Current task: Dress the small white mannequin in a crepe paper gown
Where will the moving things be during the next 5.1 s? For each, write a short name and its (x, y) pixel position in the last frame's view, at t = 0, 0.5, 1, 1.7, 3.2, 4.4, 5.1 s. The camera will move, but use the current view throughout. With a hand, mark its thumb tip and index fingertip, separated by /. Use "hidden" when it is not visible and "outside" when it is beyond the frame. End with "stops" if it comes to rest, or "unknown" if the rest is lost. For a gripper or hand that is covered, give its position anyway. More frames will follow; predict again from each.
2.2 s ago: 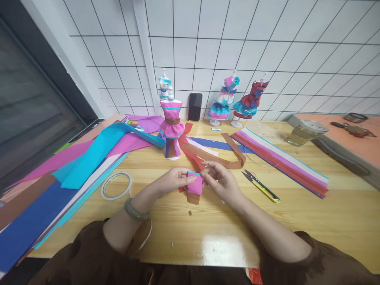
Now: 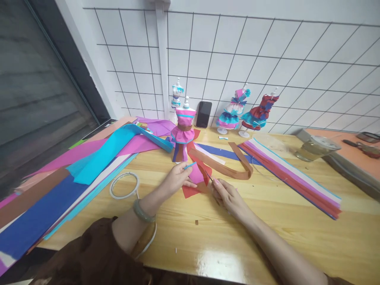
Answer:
pink and brown crepe paper piece with blue trim: (196, 176) (198, 176) (198, 176) (200, 177) (201, 179) (205, 185) (205, 185)
left hand: (197, 167)/(196, 168) (198, 168)/(195, 171) (199, 169)/(196, 173) (200, 169)/(198, 172) (201, 171)/(199, 173) (207, 175)/(203, 180) (208, 176)/(203, 180)

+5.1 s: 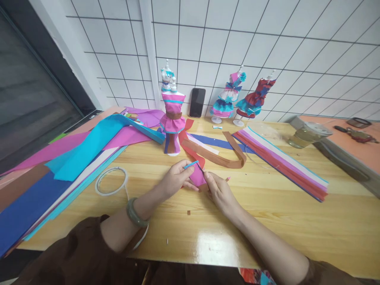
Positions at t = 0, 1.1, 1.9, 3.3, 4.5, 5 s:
pink and brown crepe paper piece with blue trim: (197, 176) (199, 181) (195, 176) (192, 171) stops
scissors with yellow-green handles: (206, 178) (206, 178) (226, 168) (264, 194) stops
left hand: (200, 167)/(195, 171) (202, 169)/(197, 176) (196, 166)/(194, 170) (195, 167)/(194, 167) (198, 174)/(192, 154) (196, 172)/(188, 150)
right hand: (204, 172)/(204, 187) (204, 172)/(202, 185) (226, 160)/(220, 171) (199, 178)/(199, 168) (202, 179)/(201, 165) (199, 185)/(198, 166)

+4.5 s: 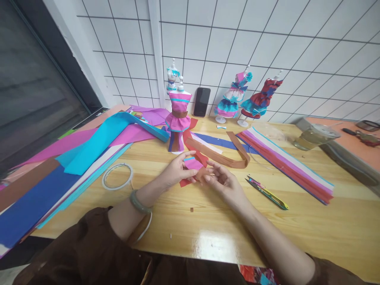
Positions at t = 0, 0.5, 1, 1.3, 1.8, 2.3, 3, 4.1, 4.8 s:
pink and brown crepe paper piece with blue trim: (195, 166) (195, 167) (198, 170) (199, 170) (213, 184) (197, 190) (198, 192) stops
left hand: (202, 173)/(196, 153) (200, 170)/(192, 149) (198, 170)/(194, 149) (201, 169)/(201, 161) (204, 172)/(205, 180) (208, 177)/(202, 179) stops
right hand: (205, 177)/(205, 163) (203, 182)/(202, 164) (202, 188)/(194, 182) (206, 183)/(199, 178) (219, 172)/(216, 168) (207, 176)/(204, 172) (206, 178)/(205, 176) (208, 180)/(202, 178) (207, 177)/(206, 177)

